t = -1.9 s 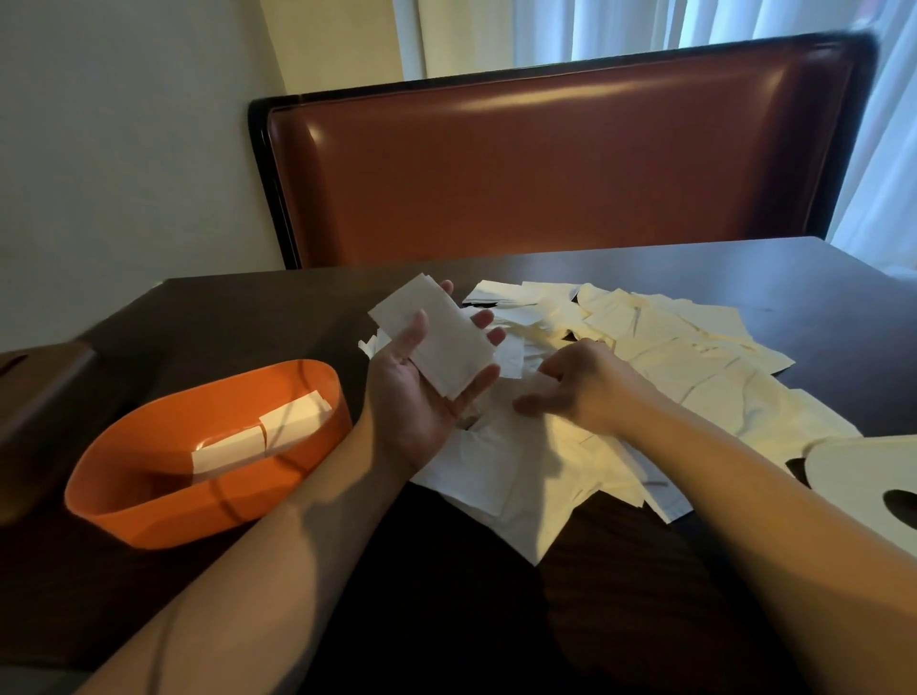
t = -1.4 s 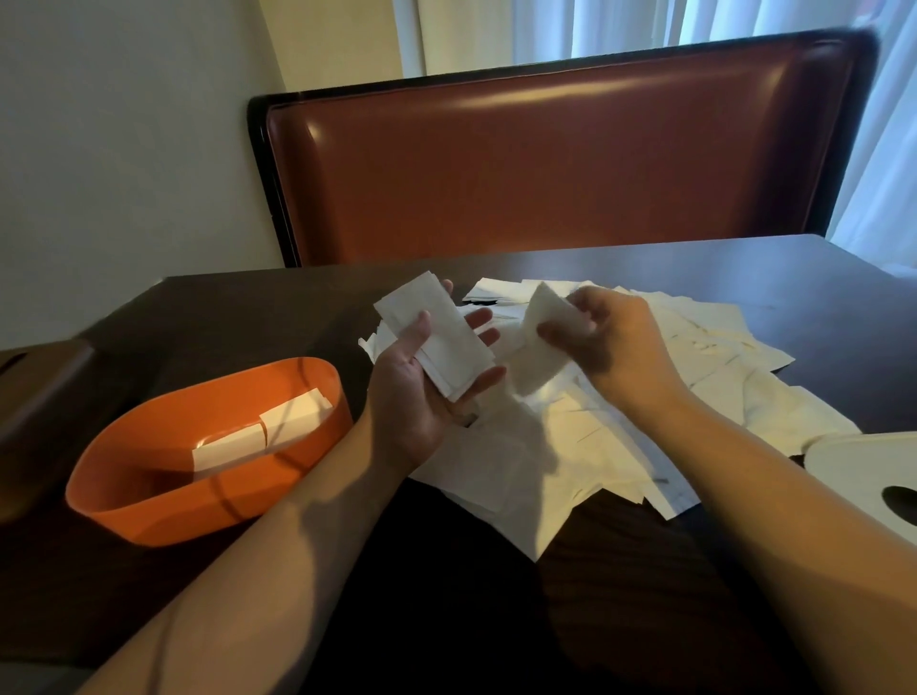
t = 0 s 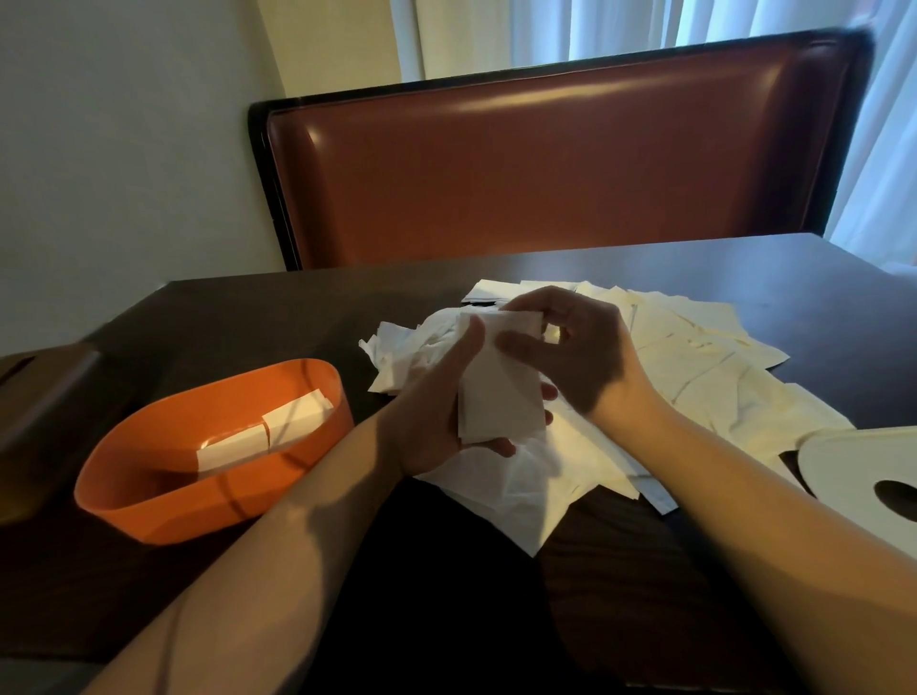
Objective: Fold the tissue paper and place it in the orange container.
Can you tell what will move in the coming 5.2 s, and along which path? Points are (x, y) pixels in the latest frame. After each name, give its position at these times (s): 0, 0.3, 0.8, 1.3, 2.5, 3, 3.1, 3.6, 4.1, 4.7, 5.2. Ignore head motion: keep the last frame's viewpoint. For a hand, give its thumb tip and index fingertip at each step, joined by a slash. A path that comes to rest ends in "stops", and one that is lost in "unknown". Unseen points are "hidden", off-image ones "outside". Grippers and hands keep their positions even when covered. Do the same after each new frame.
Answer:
stack of folded white tissues: (499, 377) (505, 381) (512, 372) (500, 367) (419, 332) (454, 350) (467, 364) (497, 383) (497, 373) (489, 367) (478, 359)
folded white tissue: (502, 377) (506, 381) (513, 372) (501, 367) (422, 333) hidden hidden hidden hidden hidden hidden
folded white tissue: hidden hidden hidden hidden (542, 322) (502, 374) (497, 375) (497, 383) (497, 373) (490, 367) (480, 359)
left hand: (474, 320)/(519, 333) (520, 380)/(532, 360) (514, 346)/(562, 366) (519, 363)/(544, 365) (425, 310)/(442, 298) (444, 307)/(481, 330) (449, 308)/(496, 340) (493, 337)/(523, 347) (524, 379)/(559, 371) (490, 329)/(531, 354) (484, 327)/(518, 333)
right hand: (501, 334)/(505, 308) (505, 327)/(499, 331) (525, 317)/(508, 321) (516, 308)/(500, 313) (558, 307)/(567, 315) (505, 341)/(504, 315) (505, 336)/(504, 318) (502, 331)/(503, 315) (502, 325)/(495, 326) (591, 322)/(608, 348) (566, 349)/(590, 362)

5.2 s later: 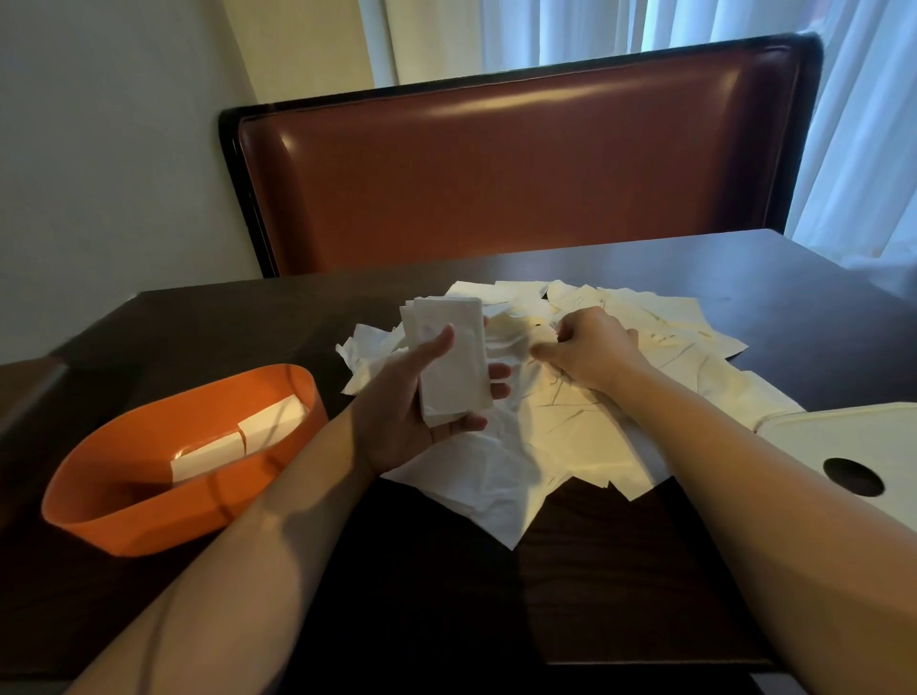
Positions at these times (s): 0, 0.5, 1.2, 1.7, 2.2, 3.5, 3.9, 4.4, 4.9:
stack of folded white tissues: (450, 358) (455, 363) (435, 350) (416, 341) (413, 340) (463, 367) (436, 331) (484, 351) (450, 322)
folded white tissue: (451, 358) (456, 363) (438, 350) (418, 341) (414, 340) hidden hidden hidden hidden
small bunch of white tissues: (556, 348) (564, 338) (566, 294) (545, 333) (524, 308) (464, 367) (436, 331) hidden hidden
left hand: (454, 327)/(488, 331) (440, 316)/(496, 343) (432, 312)/(468, 329) (412, 305)/(445, 318) (414, 304)/(442, 322) (439, 317)/(498, 343) (431, 306)/(459, 307) (474, 378)/(471, 329) (432, 324)/(430, 307)
right hand: (538, 346)/(561, 358) (541, 322)/(568, 338) (565, 273)/(566, 266) (542, 305)/(567, 329) (540, 269)/(517, 265) (472, 319)/(479, 305) (468, 326)/(462, 336) (494, 373)/(494, 346) (476, 315)/(464, 295)

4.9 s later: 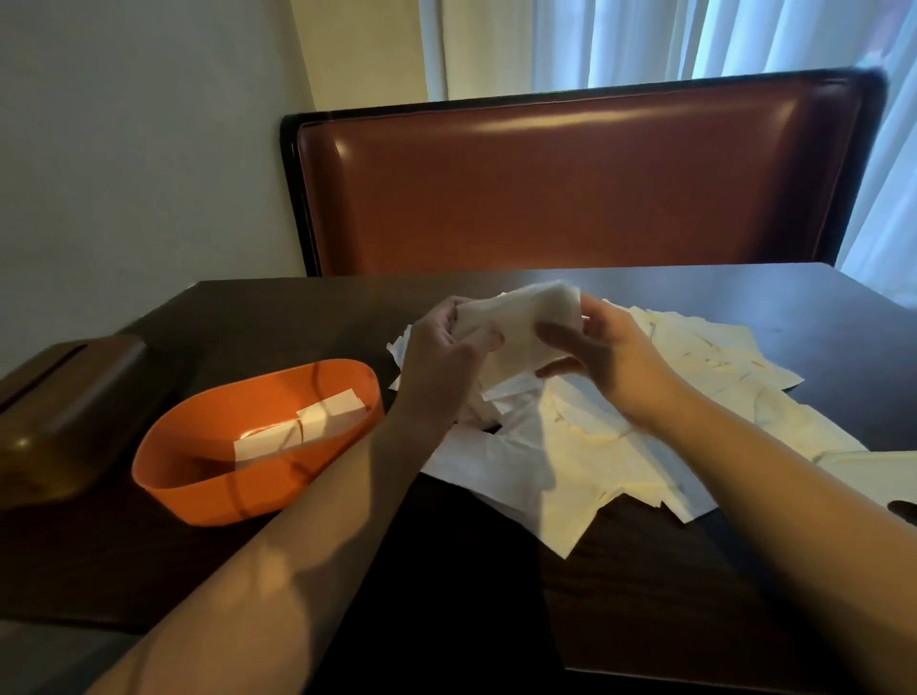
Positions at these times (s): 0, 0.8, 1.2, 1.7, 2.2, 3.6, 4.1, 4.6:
stack of folded white tissues: (513, 332) (329, 391) (327, 415) (341, 412) stops
stack of folded white tissues: hidden hidden hidden hidden (543, 430) (538, 373) (521, 359) (528, 356)
folded white tissue: hidden hidden hidden hidden hidden (612, 344) (555, 376) (552, 376)
left hand: (497, 333)/(497, 317) (311, 396)/(310, 414) (310, 418)/(303, 431) (312, 396)/(305, 414) (552, 409)/(548, 391) (529, 346)/(527, 334) (505, 318)/(528, 330) (497, 305)/(529, 326)
right hand: (540, 327)/(528, 308) (334, 351)/(325, 333) (332, 366)/(318, 349) (333, 344)/(320, 355) (582, 297)/(571, 308) (606, 315)/(587, 314) (550, 342)/(540, 343) (537, 343)/(533, 341)

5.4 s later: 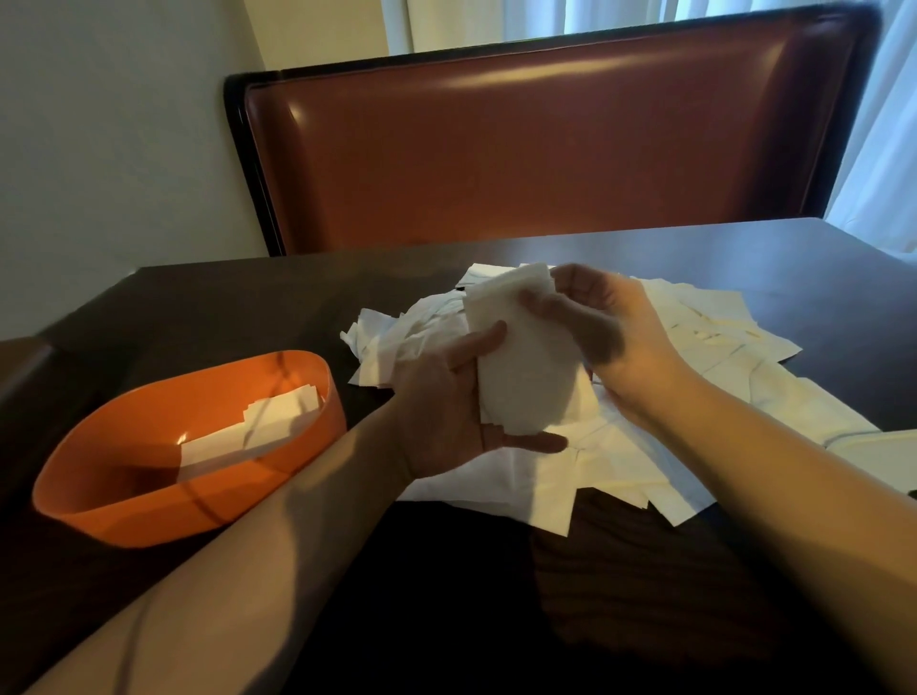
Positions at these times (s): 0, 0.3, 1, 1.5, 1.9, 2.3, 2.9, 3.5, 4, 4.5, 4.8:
stack of folded white tissues: (521, 351) (533, 365) (535, 361) (517, 350) (517, 350) (482, 332) (445, 329) (443, 327) (436, 324) (453, 311) (425, 294)
folded white tissue: (527, 348) (536, 364) (621, 228) (521, 347) (518, 350) (483, 332) (446, 329) (444, 327) (437, 324) hidden hidden
creased white tissue: hidden hidden hidden hidden hidden hidden (546, 385) (549, 380) (566, 298) (519, 353) (522, 348)
left hand: (506, 330)/(554, 336) (531, 346)/(558, 345) (538, 344)/(561, 346) (471, 297)/(528, 318) (521, 330)/(527, 326) (479, 314)/(510, 302) (442, 296)/(462, 284) (440, 293)/(467, 284) (439, 290)/(464, 279) (468, 295)/(504, 303) (484, 323)/(479, 280)
right hand: (529, 285)/(524, 286) (546, 273)/(531, 281) (681, 167)/(669, 168) (528, 278)/(528, 278) (509, 293)/(515, 266) (538, 280)/(544, 291) (500, 388)/(556, 393) (515, 362)/(523, 375) (567, 273)/(568, 289) (538, 329)/(518, 331) (549, 321)/(536, 302)

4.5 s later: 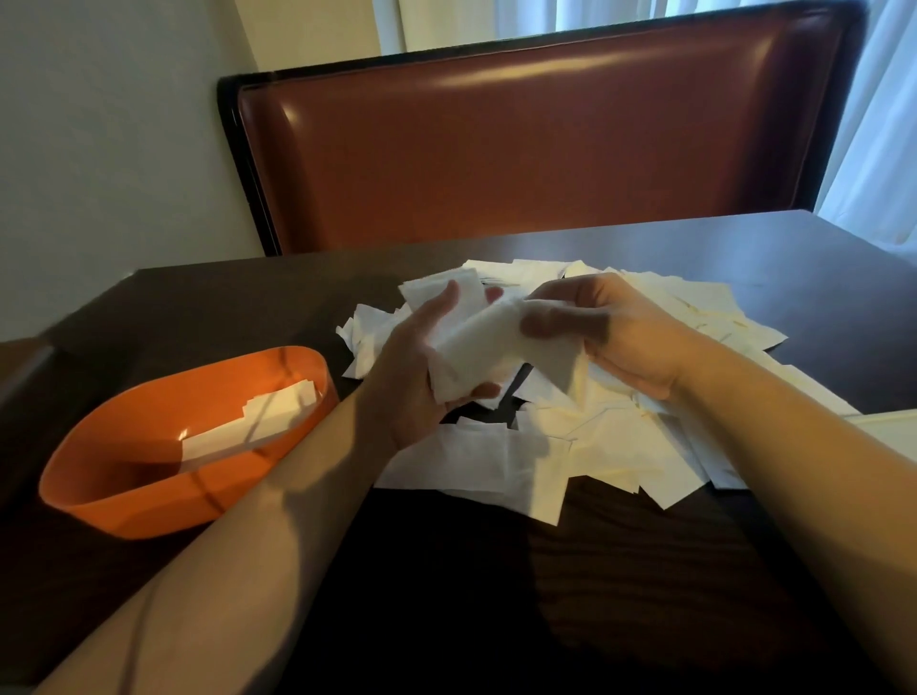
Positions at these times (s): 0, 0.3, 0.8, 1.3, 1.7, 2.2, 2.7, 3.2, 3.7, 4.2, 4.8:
stack of folded white tissues: (444, 304) (417, 288) (393, 288) (396, 286) (421, 315) (486, 359) (490, 379) (497, 349) (498, 339) stops
creased white tissue: (509, 344) (512, 340) (552, 305) (507, 336) (570, 291) (525, 381) (518, 375) (565, 274) (508, 332) (499, 327) (493, 338)
left hand: (459, 288)/(494, 296) (476, 315)/(470, 274) (468, 319)/(442, 271) (474, 316)/(443, 264) (434, 284)/(458, 277) (496, 289)/(511, 335) (478, 298)/(544, 355) (450, 278)/(529, 316) (448, 283)/(508, 314) (474, 296)/(508, 302) (453, 281)/(517, 299)
right hand: (527, 320)/(508, 322) (538, 312)/(525, 295) (566, 267)/(549, 262) (519, 310)/(510, 297) (584, 252)/(581, 240) (533, 328)/(512, 298) (512, 309)/(485, 284) (564, 231)/(564, 232) (519, 291)/(523, 293) (519, 281)/(518, 285) (501, 297)/(506, 304)

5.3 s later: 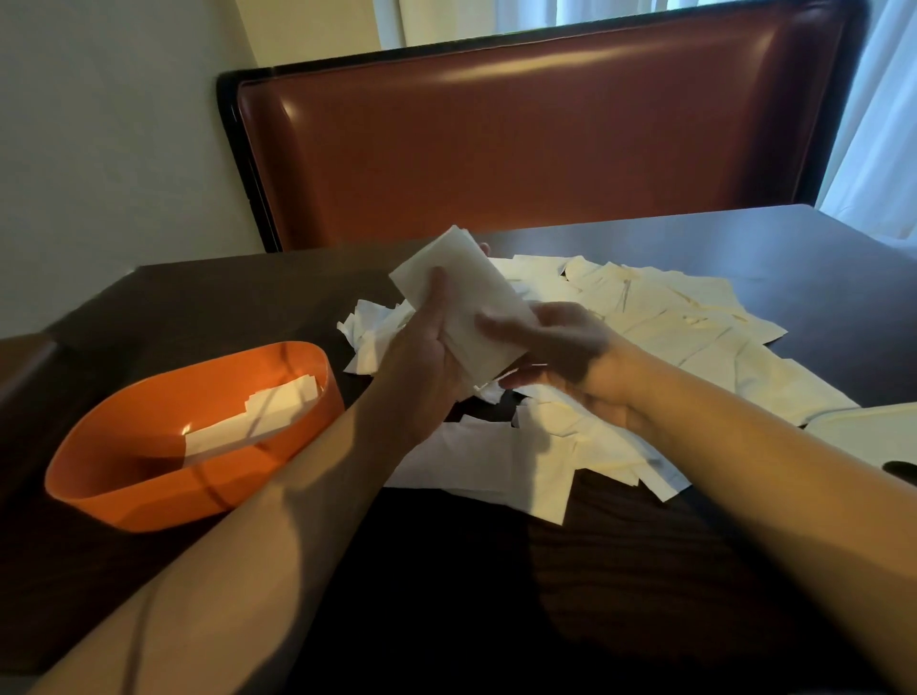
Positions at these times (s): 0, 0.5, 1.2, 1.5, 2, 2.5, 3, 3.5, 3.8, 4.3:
stack of folded white tissues: (464, 304) (510, 349) (542, 330) (508, 339) (451, 313) (469, 323) (498, 333) (462, 314) (450, 308) (437, 302)
folded white tissue: hidden hidden hidden hidden (562, 376) (531, 360) (499, 334) (466, 317) (454, 310) (442, 304)
folded white tissue: hidden hidden hidden hidden hidden hidden (559, 415) (551, 425) (550, 389) (552, 317)
left hand: (443, 272)/(486, 267) (493, 359)/(499, 313) (497, 298)/(529, 326) (528, 346)/(558, 340) (475, 292)/(491, 286) (465, 280)/(512, 305) (497, 296)/(538, 326) (466, 278)/(493, 297) (459, 279)/(481, 294) (449, 277)/(461, 287)
right hand: (477, 318)/(481, 340) (530, 359)/(523, 334) (555, 294)/(542, 302) (531, 282)/(521, 309) (552, 362)/(568, 358) (517, 305)/(506, 299) (533, 264)/(526, 254) (531, 436)/(534, 407) (534, 388)/(522, 368) (558, 283)/(557, 271)

